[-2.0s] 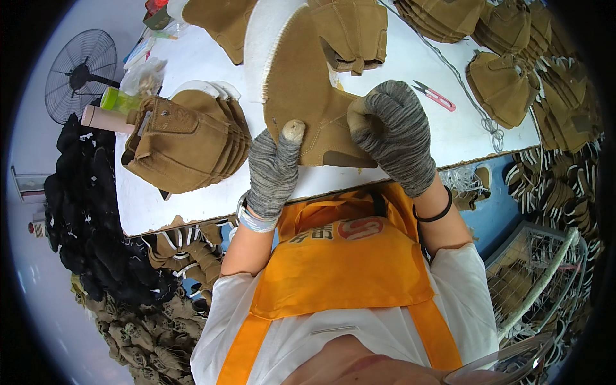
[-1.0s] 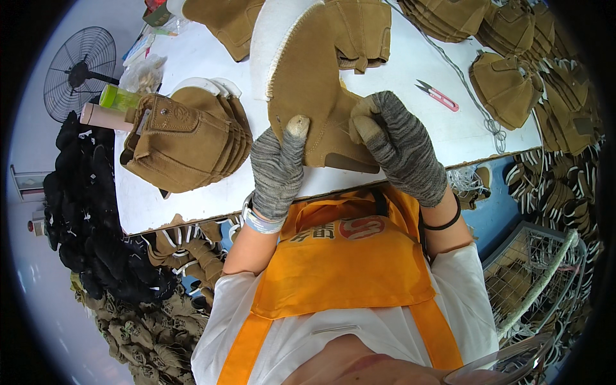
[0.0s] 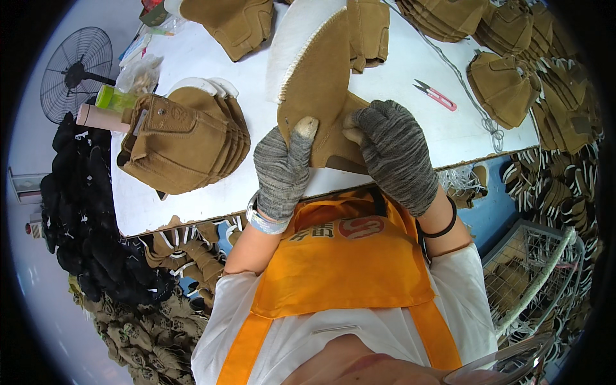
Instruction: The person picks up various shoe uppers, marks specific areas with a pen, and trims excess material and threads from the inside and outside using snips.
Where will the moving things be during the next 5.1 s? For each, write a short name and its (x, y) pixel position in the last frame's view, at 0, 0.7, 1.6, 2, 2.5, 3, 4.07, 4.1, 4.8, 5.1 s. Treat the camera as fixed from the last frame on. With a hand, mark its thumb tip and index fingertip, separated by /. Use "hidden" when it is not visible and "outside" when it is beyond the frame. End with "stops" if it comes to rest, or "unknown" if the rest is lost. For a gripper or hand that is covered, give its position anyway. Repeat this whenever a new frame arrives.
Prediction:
brown suede boot upper with white toe lining: (320, 93) (316, 97) (311, 90) (292, 83) (297, 82) (309, 83) (312, 87) (312, 88) (299, 97) (310, 90)
left hand: (312, 123)/(309, 121) (306, 117)/(309, 116) (303, 107)/(306, 106) (277, 98)/(283, 90) (285, 102)/(288, 96) (297, 98)/(297, 91) (312, 108)/(307, 99) (312, 108)/(306, 98) (284, 110)/(282, 90) (292, 107)/(286, 88)
right hand: (358, 135)/(352, 121) (364, 147)/(362, 135) (351, 96)/(343, 105) (359, 101)/(351, 111) (332, 128)/(331, 113) (331, 123)/(337, 113) (335, 122)/(341, 110) (336, 120)/(342, 107) (397, 83)/(371, 87) (423, 74)/(376, 83)

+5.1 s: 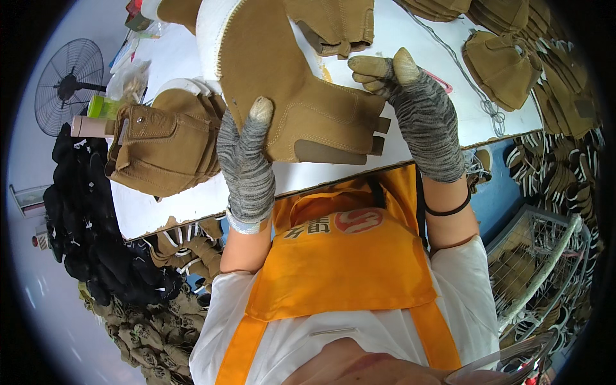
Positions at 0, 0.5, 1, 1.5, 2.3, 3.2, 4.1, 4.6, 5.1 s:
brown suede boot upper with white toe lining: (284, 82) (329, 92) (317, 91) (303, 88) (276, 84) (254, 76) (255, 87) (281, 82) (292, 83)
pink thread snips: (438, 81) (438, 81) (438, 81) (438, 81) (438, 81) (438, 81) (425, 74) (425, 73) (442, 72)
left hand: (263, 102)/(261, 82) (314, 100)/(289, 59) (300, 104)/(288, 93) (289, 94)/(264, 57) (229, 97)/(225, 69) (249, 114)/(250, 74) (220, 126)/(258, 83) (258, 107)/(278, 75) (268, 83)/(297, 63)
right hand: (406, 54)/(358, 68) (448, 85)/(451, 62) (334, 137)/(346, 111) (343, 101)/(342, 93) (387, 79)/(376, 69) (328, 175)/(324, 156) (428, 81)/(434, 67) (428, 79)/(433, 76) (420, 76)/(415, 56)

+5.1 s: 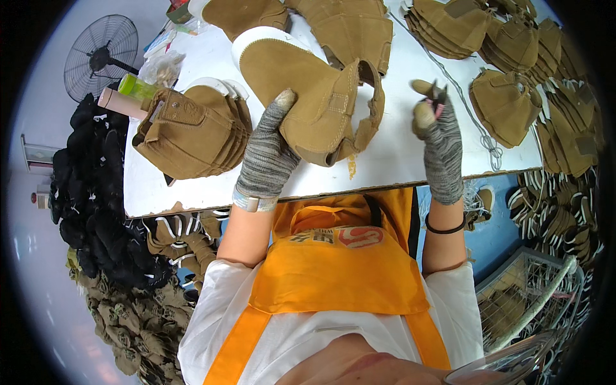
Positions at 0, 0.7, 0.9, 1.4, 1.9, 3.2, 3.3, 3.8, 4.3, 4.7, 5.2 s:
brown suede boot upper with white toe lining: (310, 98) (297, 90) (299, 91) (303, 106) (308, 111) (304, 107) (304, 106) (305, 106) (305, 105) (295, 104) (303, 112)
pink thread snips: (438, 102) (410, 104) (427, 105) (400, 106) (352, 161) (370, 134) (356, 136) (335, 146) (332, 139) (332, 98) (331, 57)
left hand: (290, 94)/(317, 82) (268, 102)/(268, 79) (253, 96)/(266, 79) (274, 129)/(254, 107) (320, 159)/(322, 178) (330, 159)/(326, 152) (329, 158)/(326, 152) (332, 162)/(327, 155) (333, 158)/(327, 157) (328, 157)/(324, 157) (332, 174)/(332, 160)
right hand: (420, 105)/(420, 88) (390, 121)/(387, 113) (405, 119)/(395, 105) (368, 124)/(369, 106) (328, 162)/(333, 149) (361, 154)/(354, 141) (356, 153)/(360, 138) (357, 160)/(338, 121) (355, 150)/(339, 120) (328, 111)/(326, 88) (306, 97)/(313, 69)

